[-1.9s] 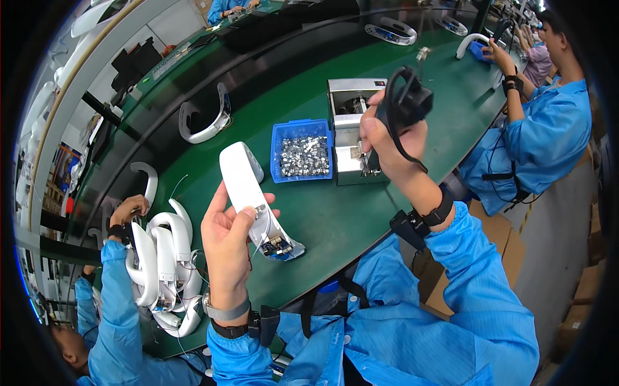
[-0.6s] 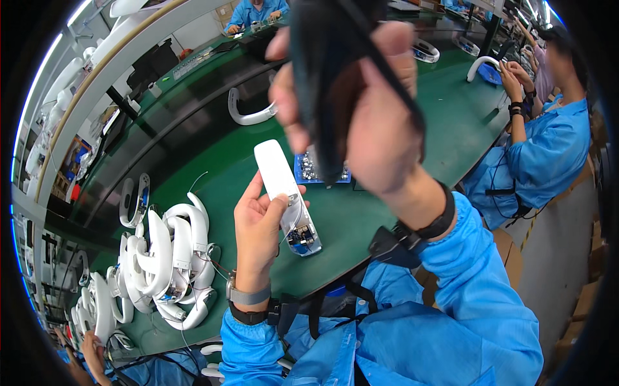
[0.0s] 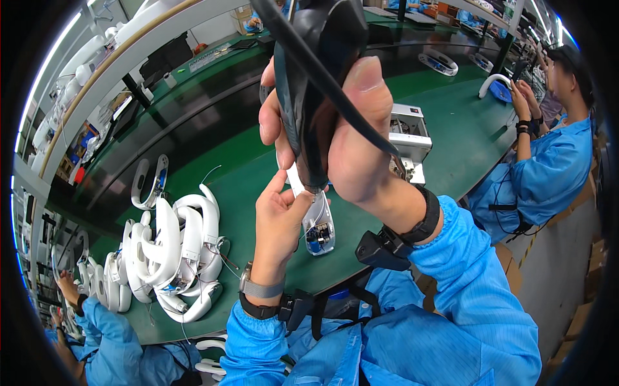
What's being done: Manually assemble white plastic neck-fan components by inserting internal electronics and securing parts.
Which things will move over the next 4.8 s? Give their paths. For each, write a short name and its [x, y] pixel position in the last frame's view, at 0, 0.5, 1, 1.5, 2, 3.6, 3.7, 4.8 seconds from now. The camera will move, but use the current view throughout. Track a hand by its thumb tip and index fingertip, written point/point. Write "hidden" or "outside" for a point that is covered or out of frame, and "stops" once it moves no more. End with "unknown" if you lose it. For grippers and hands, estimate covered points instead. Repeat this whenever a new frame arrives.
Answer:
black electric screwdriver: [314, 82] [303, 87] [434, 117] [434, 146] [422, 128] [378, 79] [373, 81] [354, 55]
white neck fan: [311, 205] [311, 209] [307, 190] [301, 191] [301, 190] [284, 209] [281, 212] [63, 96]
left hand: [312, 191]/[303, 160] [310, 193]/[300, 163] [307, 197]/[316, 187] [299, 199]/[307, 189] [327, 206]/[313, 178] [316, 231]/[301, 209] [311, 236]/[297, 214] [58, 154]/[48, 133]
right hand: [386, 48]/[264, 84] [378, 61]/[254, 102] [482, 122]/[401, 96] [463, 160]/[414, 127] [459, 116]/[402, 108] [402, 66]/[345, 42] [391, 64]/[361, 39] [282, 208]/[269, 195]

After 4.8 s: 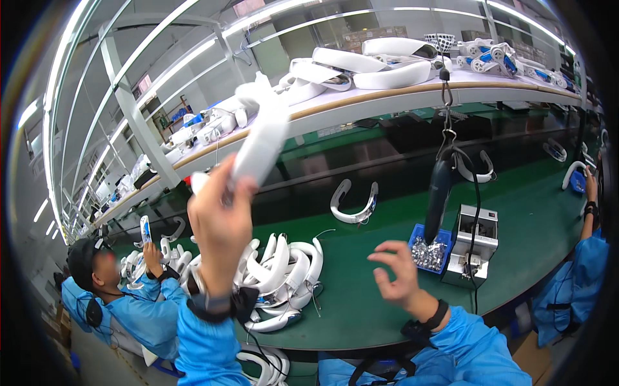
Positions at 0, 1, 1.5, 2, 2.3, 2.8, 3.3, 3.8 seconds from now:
white neck fan: [353, 212] [353, 212] [355, 195] [327, 244] [351, 281] [369, 283] stops
left hand: [248, 179]/[238, 160] [325, 136]/[338, 130] [371, 215]/[369, 208] [344, 238]/[349, 236] [352, 273]/[363, 267] [367, 275]/[346, 257] [363, 277]/[376, 274] [365, 274]/[377, 268]
right hand: [379, 270]/[374, 258] [420, 255]/[419, 253] [405, 259]/[408, 257] [413, 251]/[414, 250] [410, 264]/[413, 264] [381, 305]/[384, 301] [381, 291]/[382, 286] [428, 240]/[429, 239]

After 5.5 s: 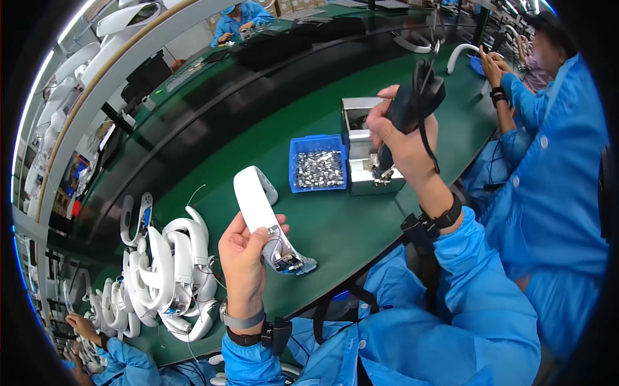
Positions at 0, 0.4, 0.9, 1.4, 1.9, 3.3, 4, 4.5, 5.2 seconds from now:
black electric screwdriver: [408, 114] [408, 130] [391, 116] [163, 157] [142, 185] [129, 157] [311, 91] [253, 119] [206, 129]
white neck fan: [261, 217] [265, 214] [267, 216] [274, 226] [281, 239] [289, 249] [266, 217] [259, 214] [260, 217]
left hand: [265, 228]/[264, 207] [268, 228]/[265, 205] [270, 226]/[267, 202] [272, 225]/[268, 200] [275, 222]/[273, 206] [266, 227]/[259, 210] [267, 226]/[262, 198] [280, 226]/[280, 217] [285, 230]/[281, 224]
right hand: [370, 122]/[378, 98] [375, 136]/[389, 118] [372, 117]/[372, 91] [280, 45]/[188, 131] [213, 105]/[194, 166] [205, 110]/[171, 155] [430, 37]/[276, 42] [374, 33]/[219, 79] [283, 40]/[193, 118]

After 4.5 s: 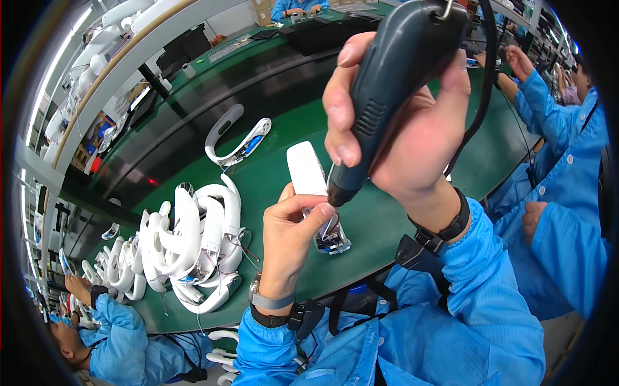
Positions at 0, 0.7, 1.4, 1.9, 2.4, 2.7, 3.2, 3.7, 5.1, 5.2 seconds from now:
black electric screwdriver: [392, 92] [364, 85] [389, 70] [383, 74] [377, 83] [355, 85] [335, 99] [309, 103] [461, 137] [462, 140]
white neck fan: [311, 191] [311, 195] [324, 209] [323, 210] [320, 212] [324, 217] [324, 220] [326, 221] [319, 189] [320, 190]
left hand: [332, 207]/[332, 198] [336, 212]/[331, 205] [332, 203]/[334, 200] [327, 203]/[330, 205] [315, 208]/[292, 166] [320, 209]/[294, 164] [318, 205]/[296, 162] [323, 198]/[306, 167] [347, 213]/[327, 176] [348, 213]/[327, 177]
right hand: [483, 52]/[344, 41] [420, 31]/[307, 71] [441, 17]/[324, 50] [384, 36]/[320, 58] [408, 48]/[319, 95] [421, 42]/[309, 106] [417, 69]/[293, 118] [371, 107]/[272, 119] [495, 148]/[443, 119] [493, 153]/[443, 123]

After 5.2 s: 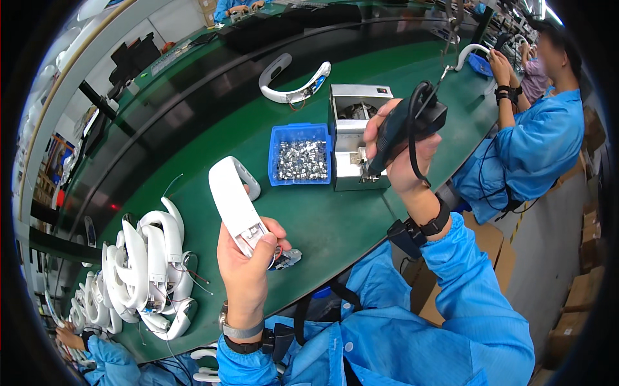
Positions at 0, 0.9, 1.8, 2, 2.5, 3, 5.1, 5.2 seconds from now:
black electric screwdriver: [401, 128] [394, 117] [307, 105] [301, 106] [213, 135] [287, 70] outside outside
white neck fan: [239, 210] [241, 209] [248, 202] [247, 200] [240, 204] [230, 231] [182, 265] [182, 264]
left hand: [271, 233]/[248, 194] [273, 232]/[253, 195] [286, 229]/[270, 196] [287, 230]/[266, 192] [286, 228]/[261, 189] [204, 241]/[236, 206] [167, 282]/[175, 283] [163, 279]/[169, 278]
right hand: [443, 142]/[378, 110] [434, 115]/[370, 101] [488, 68]/[180, 90] [478, 62]/[180, 102] [75, 174]/[137, 176] [301, 43]/[271, 0] [213, 282]/[197, 263] [213, 279]/[197, 260]

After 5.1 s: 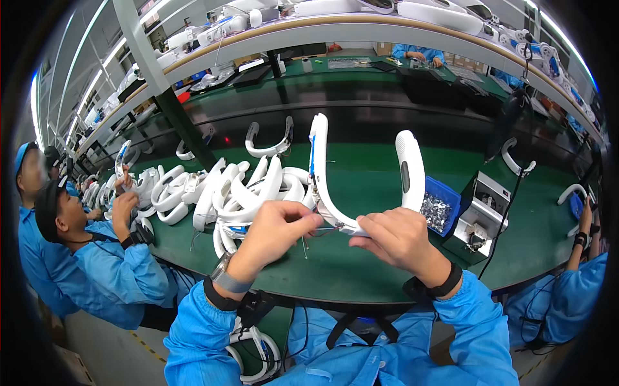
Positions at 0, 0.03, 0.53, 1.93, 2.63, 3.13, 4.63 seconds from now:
white neck fan: [343, 217] [344, 217] [347, 216] [349, 236] [361, 199] [362, 200] [358, 176]
left hand: [318, 221]/[316, 226] [316, 216]/[315, 220] [303, 202]/[309, 194] [328, 219]/[327, 206] [344, 208]/[353, 200] [351, 222]/[358, 204] [344, 180]/[356, 156]
right hand: [356, 243]/[364, 222] [357, 241]/[365, 221] [347, 238]/[360, 216] [345, 256]/[362, 237] [346, 257]/[359, 236] [347, 262]/[359, 244] [383, 234]/[388, 200]

